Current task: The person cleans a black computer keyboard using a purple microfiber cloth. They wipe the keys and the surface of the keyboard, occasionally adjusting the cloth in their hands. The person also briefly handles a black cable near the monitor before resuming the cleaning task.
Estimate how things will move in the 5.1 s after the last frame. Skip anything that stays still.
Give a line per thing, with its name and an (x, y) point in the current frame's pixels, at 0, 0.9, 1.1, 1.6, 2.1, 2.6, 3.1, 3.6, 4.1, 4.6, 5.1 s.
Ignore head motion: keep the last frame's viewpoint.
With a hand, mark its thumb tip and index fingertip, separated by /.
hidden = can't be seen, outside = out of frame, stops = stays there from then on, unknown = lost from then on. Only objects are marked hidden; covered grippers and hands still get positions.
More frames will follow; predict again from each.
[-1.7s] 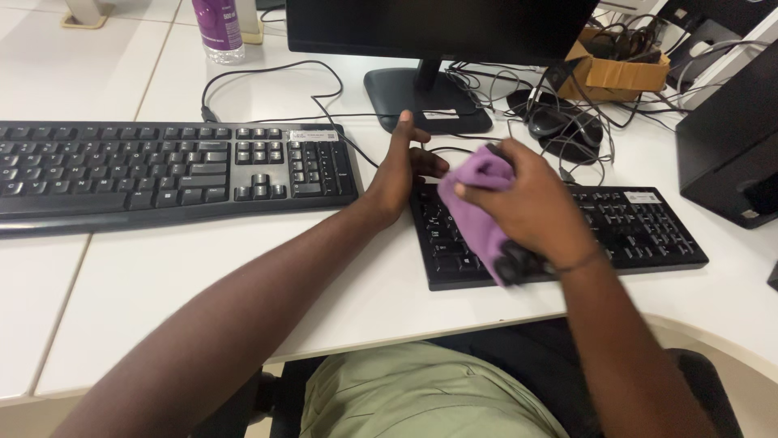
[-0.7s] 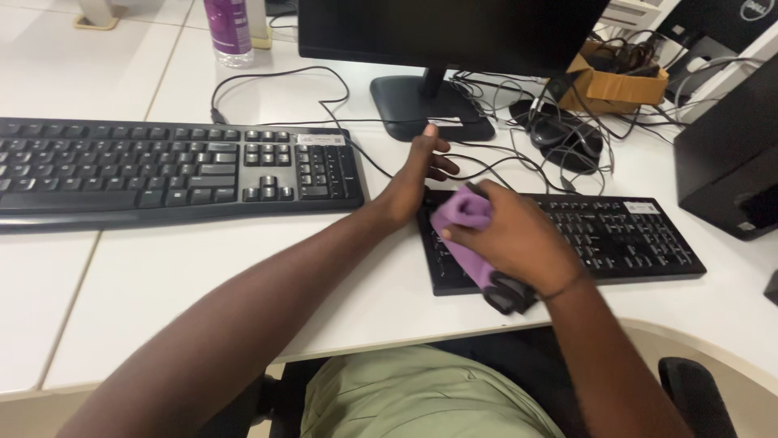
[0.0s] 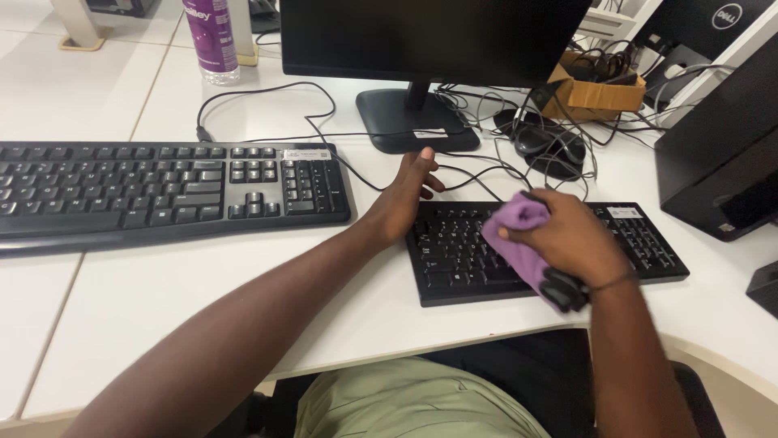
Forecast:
purple microfiber cloth: (523, 243) (475, 221) (459, 225) (488, 268) (491, 226) (499, 219) (523, 253) (534, 227) (515, 259) (520, 219) (444, 265)
left hand: (423, 150)/(434, 170) (426, 193)/(428, 192) (429, 203)/(433, 197) (432, 201)/(434, 198) (433, 204)/(432, 193) (434, 203)/(431, 195) (434, 202)/(430, 195) (432, 202)/(424, 198) (434, 198)/(427, 196) stops
right hand: (493, 234)/(504, 212) (471, 211)/(468, 190) (449, 223)/(443, 199) (487, 260)/(469, 244) (469, 215)/(481, 199) (494, 195)/(507, 175) (507, 226)/(528, 220) (520, 203)/(537, 196) (495, 250)/(500, 226) (503, 199)/(521, 194) (416, 263)/(428, 242)

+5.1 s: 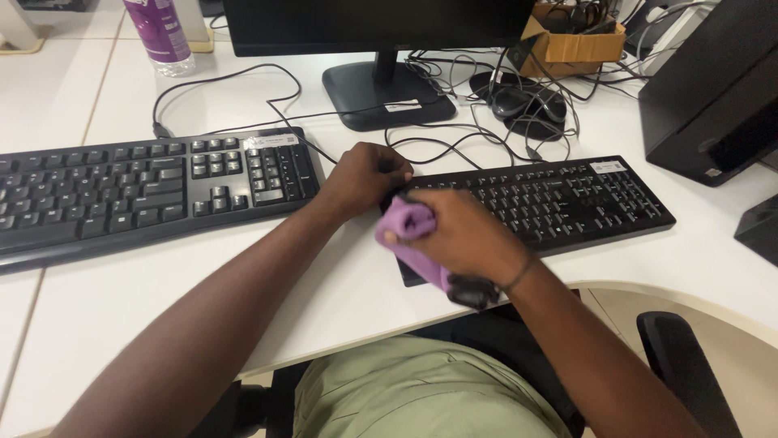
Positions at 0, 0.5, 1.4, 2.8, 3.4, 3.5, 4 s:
purple microfiber cloth: (415, 241) (528, 237) (511, 230) (526, 181) (548, 206) (552, 192) (537, 183)
right hand: (385, 241)/(397, 219) (504, 223)/(510, 207) (486, 218)/(496, 203) (519, 157)/(540, 147) (533, 178)/(546, 175) (538, 161)/(558, 159) (519, 162)/(536, 149)

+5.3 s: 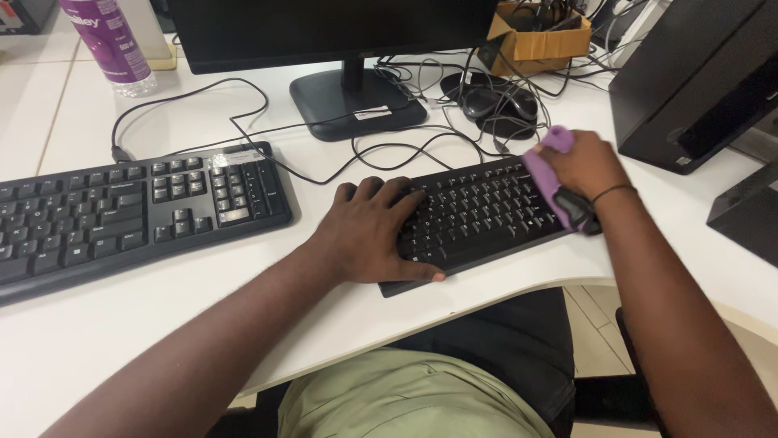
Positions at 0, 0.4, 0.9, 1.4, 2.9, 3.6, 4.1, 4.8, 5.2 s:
purple microfiber cloth: (551, 174) (569, 174) (532, 201) (586, 188) (600, 223) (554, 176) (572, 171) (566, 170) (565, 161)
left hand: (438, 285)/(413, 190) (429, 293)/(425, 196) (432, 292)/(427, 196) (430, 292)/(426, 198) (430, 298)/(427, 198) (414, 303)/(428, 203) (417, 301)/(428, 203) (416, 303)/(427, 206) (426, 301)/(430, 207)
right hand: (535, 149)/(550, 149) (545, 156)/(563, 155) (501, 196)/(518, 177) (561, 171)/(574, 166) (575, 205)/(586, 199) (543, 157)/(556, 150) (552, 157)/(570, 152) (542, 158)/(568, 157) (542, 152)/(572, 148)

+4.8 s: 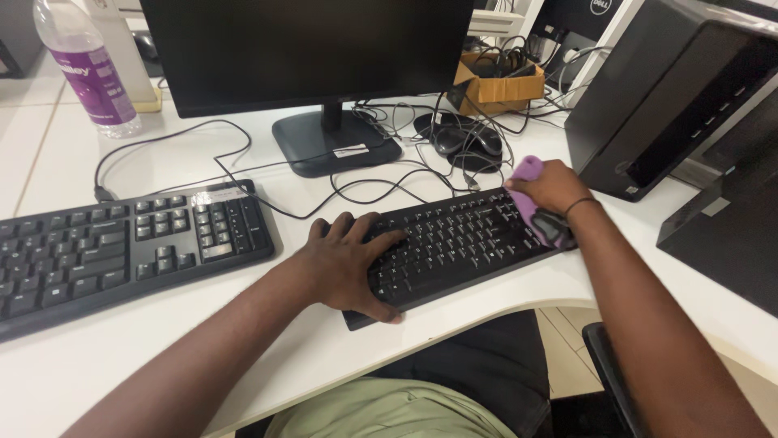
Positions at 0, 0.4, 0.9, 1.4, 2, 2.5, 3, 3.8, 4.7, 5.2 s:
purple microfiber cloth: (530, 197) (528, 188) (492, 197) (556, 188) (556, 190) (568, 200) (598, 240) (557, 268) (588, 253) (582, 251)
left hand: (392, 329)/(400, 234) (402, 326)/(403, 235) (400, 323)/(401, 234) (400, 322)/(397, 234) (401, 323)/(399, 233) (407, 323)/(400, 226) (408, 325)/(395, 225) (398, 329)/(394, 226) stops
right hand: (507, 187)/(531, 185) (507, 181)/(534, 177) (468, 191)/(494, 188) (538, 174)/(569, 168) (538, 175)/(569, 171) (551, 186)/(583, 190) (581, 218)/(608, 232) (541, 243)/(552, 244) (568, 231)/(585, 231) (565, 231)/(581, 228)

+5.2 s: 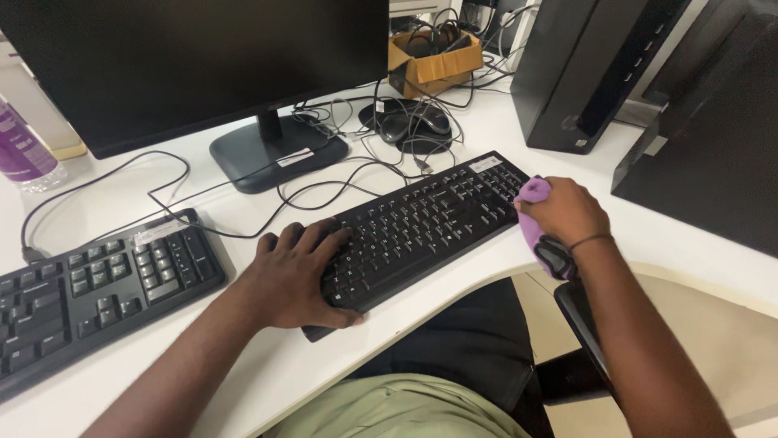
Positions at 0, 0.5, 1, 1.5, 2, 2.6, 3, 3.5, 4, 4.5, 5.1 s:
purple microfiber cloth: (535, 221) (532, 234) (536, 231) (500, 260) (523, 247) (516, 245) (526, 240) (558, 219) (526, 241) (562, 183) (520, 155)
right hand: (515, 204)/(531, 199) (509, 214)/(518, 212) (517, 212)/(527, 210) (475, 247)/(487, 223) (505, 232)/(510, 222) (496, 231)/(506, 222) (506, 223)/(518, 214) (546, 197)/(569, 194) (506, 230)/(513, 219) (549, 163)/(574, 158) (508, 155)/(521, 150)

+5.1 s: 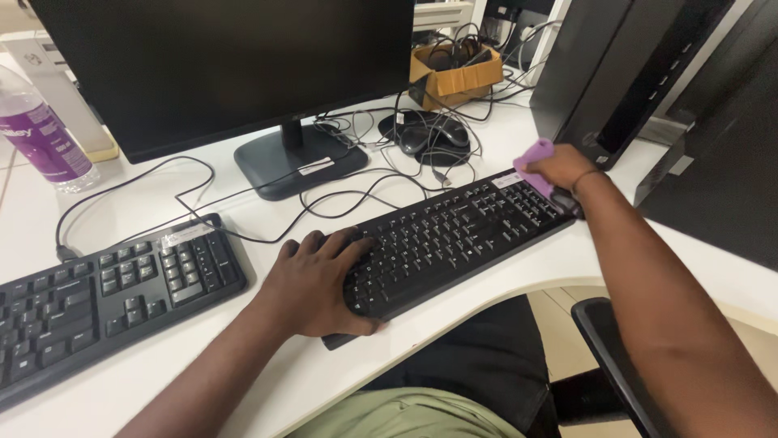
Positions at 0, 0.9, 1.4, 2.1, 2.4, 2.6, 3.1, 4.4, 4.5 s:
purple microfiber cloth: (536, 168) (566, 167) (467, 163) (512, 155) (500, 165) (493, 159) (494, 165) (532, 179) (518, 169)
right hand: (524, 169)/(536, 163) (558, 166)/(550, 144) (456, 180)/(470, 167) (497, 166)/(509, 160) (484, 170)/(499, 165) (483, 172)/(502, 165) (476, 173)/(494, 167) (511, 175)/(522, 173) (501, 178)/(514, 170)

